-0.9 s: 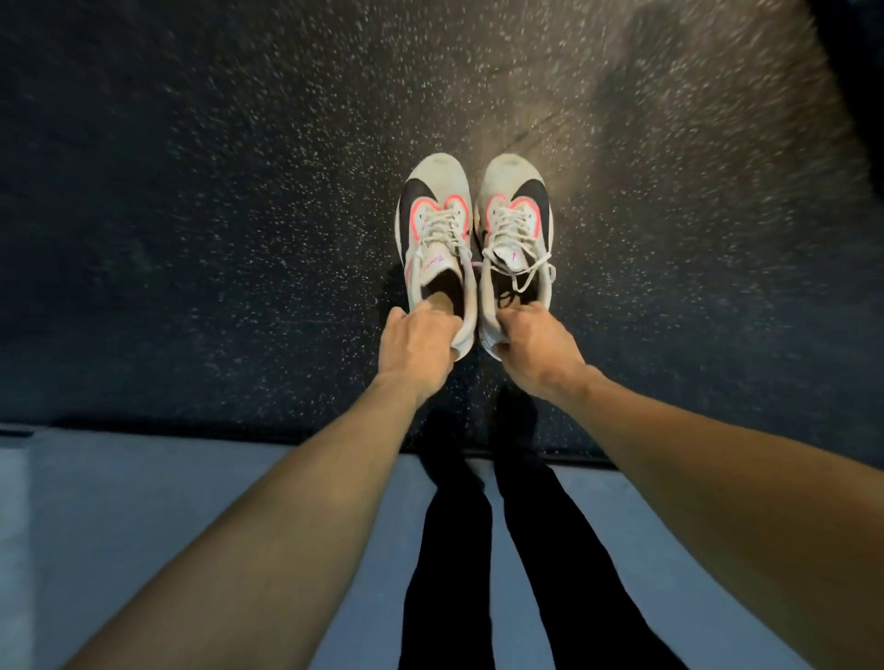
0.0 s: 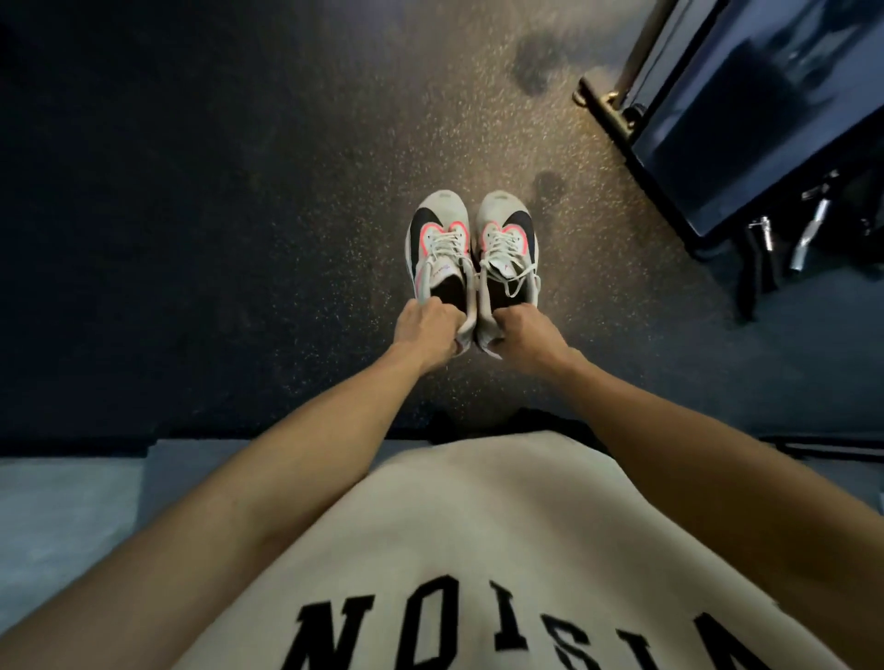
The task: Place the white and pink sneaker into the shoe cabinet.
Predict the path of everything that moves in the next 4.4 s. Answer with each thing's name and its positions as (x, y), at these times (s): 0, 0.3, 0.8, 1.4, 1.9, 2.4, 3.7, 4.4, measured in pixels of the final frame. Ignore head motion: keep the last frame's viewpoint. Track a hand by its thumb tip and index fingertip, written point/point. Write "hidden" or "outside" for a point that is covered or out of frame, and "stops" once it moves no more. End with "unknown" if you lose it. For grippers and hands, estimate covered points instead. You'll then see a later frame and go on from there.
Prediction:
white and pink sneaker: (442, 265) (545, 302) (863, 603) outside outside outside hidden hidden
white and pink sneaker: (507, 265) (617, 328) outside outside outside outside hidden hidden
left hand: (458, 335)/(453, 334) (545, 386)/(542, 380) (783, 667)/(771, 647) outside outside outside outside outside
right hand: (491, 340)/(497, 343) (577, 407)/(586, 410) outside outside outside outside unknown

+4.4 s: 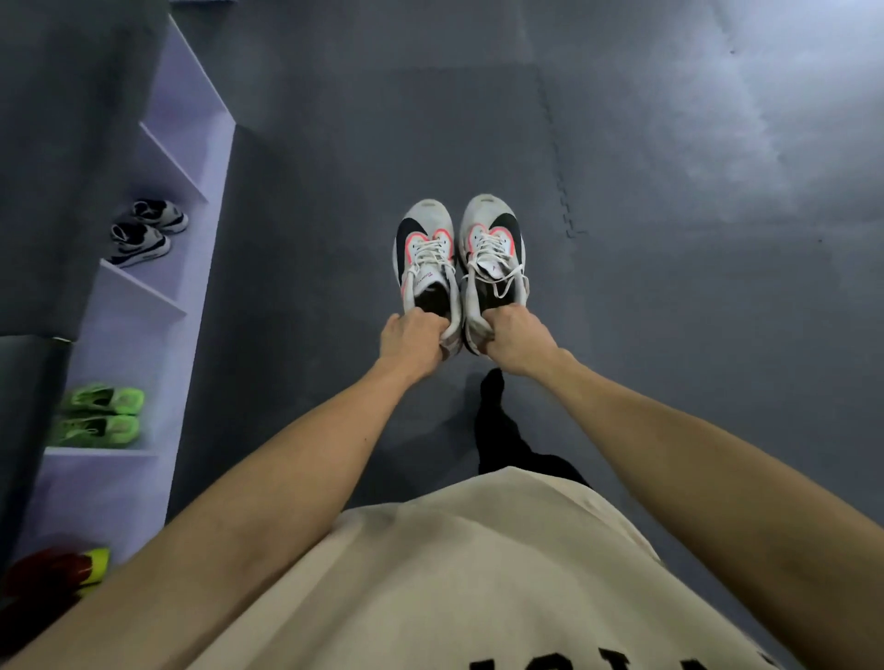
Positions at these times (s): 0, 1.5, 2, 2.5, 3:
white and pink sneaker: (427, 269) (151, 319) (144, 346) (113, 354) (106, 352)
white and pink sneaker: (493, 265) (154, 278) (147, 314) (117, 325) (112, 325)
left hand: (437, 344)/(441, 345) (205, 317)/(202, 317) (187, 346)/(181, 346) (147, 355)/(131, 351) (141, 354)/(113, 348)
right hand: (490, 341)/(492, 342) (198, 288)/(201, 286) (184, 322)/(179, 322) (150, 336)/(144, 333) (143, 337)/(125, 331)

